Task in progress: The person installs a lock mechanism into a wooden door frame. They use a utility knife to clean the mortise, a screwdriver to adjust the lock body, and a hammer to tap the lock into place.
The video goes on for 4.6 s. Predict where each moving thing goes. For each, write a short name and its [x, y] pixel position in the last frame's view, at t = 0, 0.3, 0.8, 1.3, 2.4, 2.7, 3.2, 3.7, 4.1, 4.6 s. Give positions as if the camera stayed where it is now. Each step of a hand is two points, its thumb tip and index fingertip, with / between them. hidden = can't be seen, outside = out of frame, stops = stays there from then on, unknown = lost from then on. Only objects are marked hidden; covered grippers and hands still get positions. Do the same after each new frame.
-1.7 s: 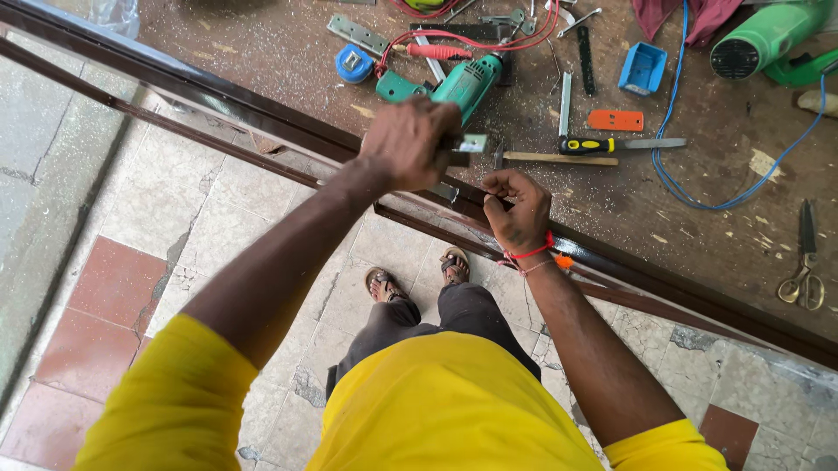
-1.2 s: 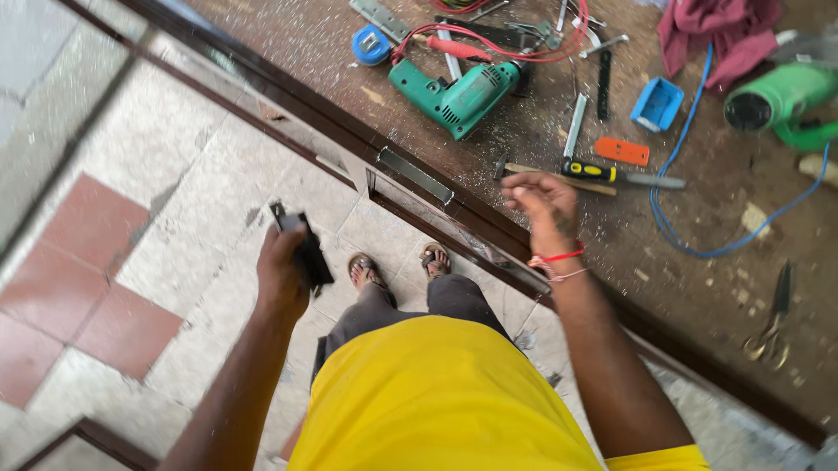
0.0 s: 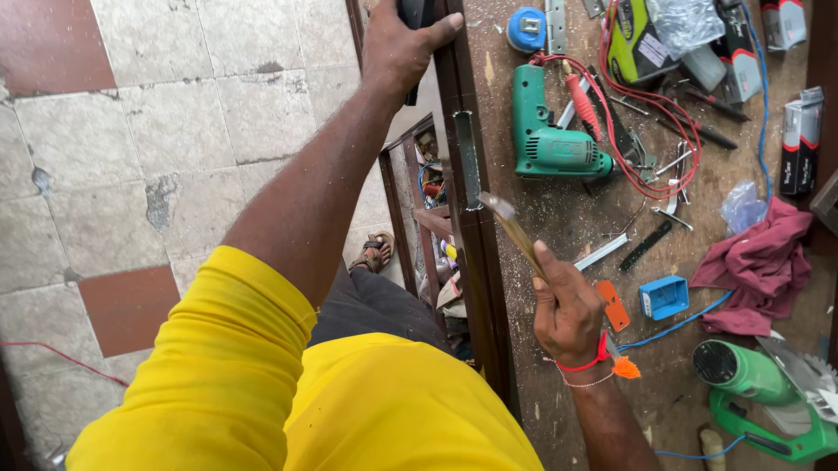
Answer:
small hammer with wooden handle: [528, 250] [535, 254] [511, 239] [510, 230] [502, 204] [530, 203] [497, 176] [500, 157] [497, 148] [568, 148]
left hand: [457, 26]/[412, 2] [461, 25]/[413, 6] [462, 23]/[418, 3] [462, 23]/[420, 2] [462, 22]/outside [462, 23]/outside [462, 23]/outside [461, 23]/outside stops
right hand: [540, 274]/[541, 241] [543, 275]/[535, 251] [538, 274]/[518, 241] [535, 265]/[521, 230] [525, 243]/[512, 207] [527, 234]/[529, 202] [517, 218]/[511, 178] [521, 202]/[514, 162] [518, 195]/[513, 155] [541, 189]/[546, 149]

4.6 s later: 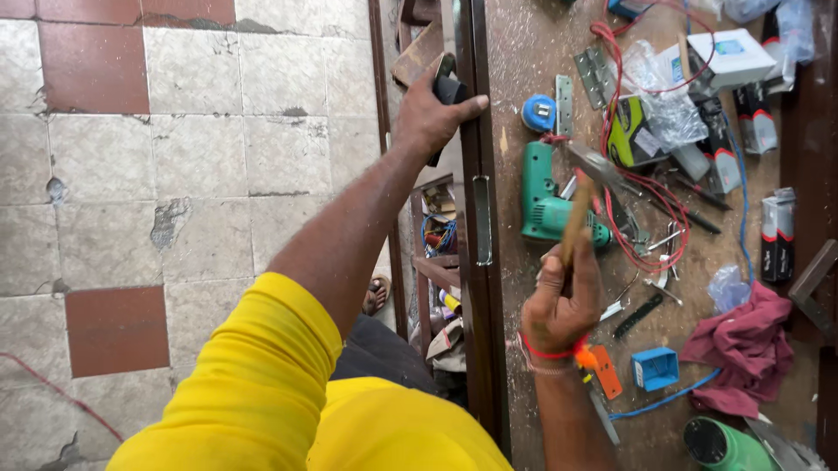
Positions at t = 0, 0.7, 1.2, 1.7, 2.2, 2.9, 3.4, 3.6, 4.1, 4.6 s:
small hammer with wooden handle: [576, 222] [564, 212] [512, 214] [528, 214] [515, 226] [517, 240] [517, 252] [539, 258] [539, 264] [531, 274]
right hand: [547, 255]/[556, 221] [545, 249]/[552, 221] [527, 255]/[523, 216] [535, 257]/[540, 221] [537, 272]/[540, 228] [530, 281]/[530, 242] [535, 290]/[533, 254] [540, 297]/[541, 259] [543, 302]/[547, 269] [537, 315]/[539, 279]

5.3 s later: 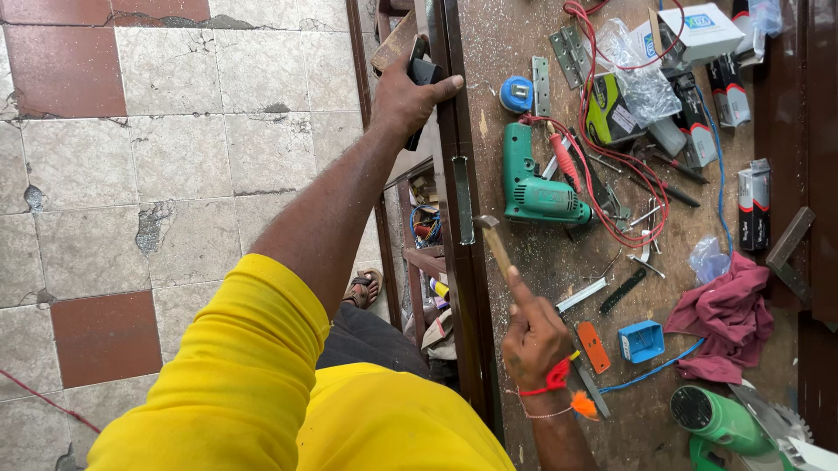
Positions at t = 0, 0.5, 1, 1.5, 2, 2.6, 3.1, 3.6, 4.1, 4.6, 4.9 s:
small hammer with wooden handle: [505, 264] [504, 275] [521, 298] [532, 307] [504, 294] [503, 275] [503, 241] [498, 210] [520, 189] [507, 197] [506, 216]
right hand: [523, 307]/[516, 270] [524, 315]/[523, 282] [523, 326]/[526, 295] [530, 339]/[529, 304] [512, 330]/[510, 299] [510, 309]/[511, 278] [508, 280]/[507, 244] [505, 251]/[503, 214] [515, 226]/[519, 193] [509, 234]/[510, 199] [514, 254]/[515, 218]

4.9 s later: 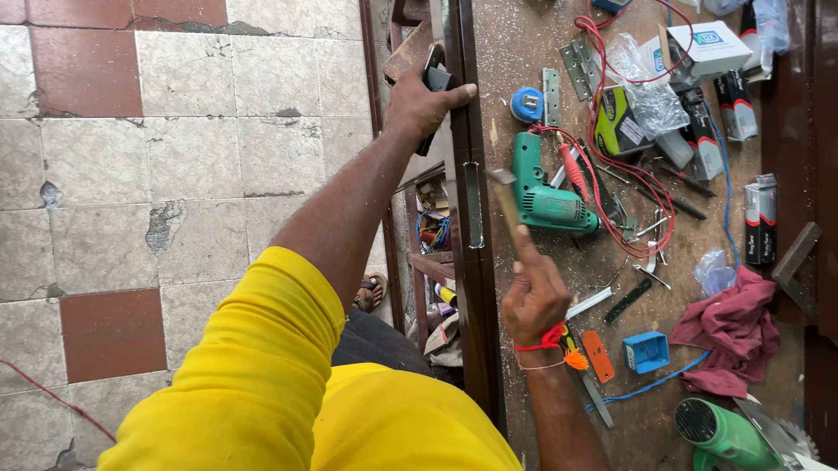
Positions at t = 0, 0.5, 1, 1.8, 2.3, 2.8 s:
small hammer with wooden handle: [515, 222] [522, 251] [517, 285] [506, 305] [509, 314] [499, 296]
right hand: [522, 261]/[524, 225] [527, 288]/[532, 255] [529, 321]/[532, 293] [519, 345]/[520, 315] [521, 354]/[522, 320] [516, 336]/[511, 302]

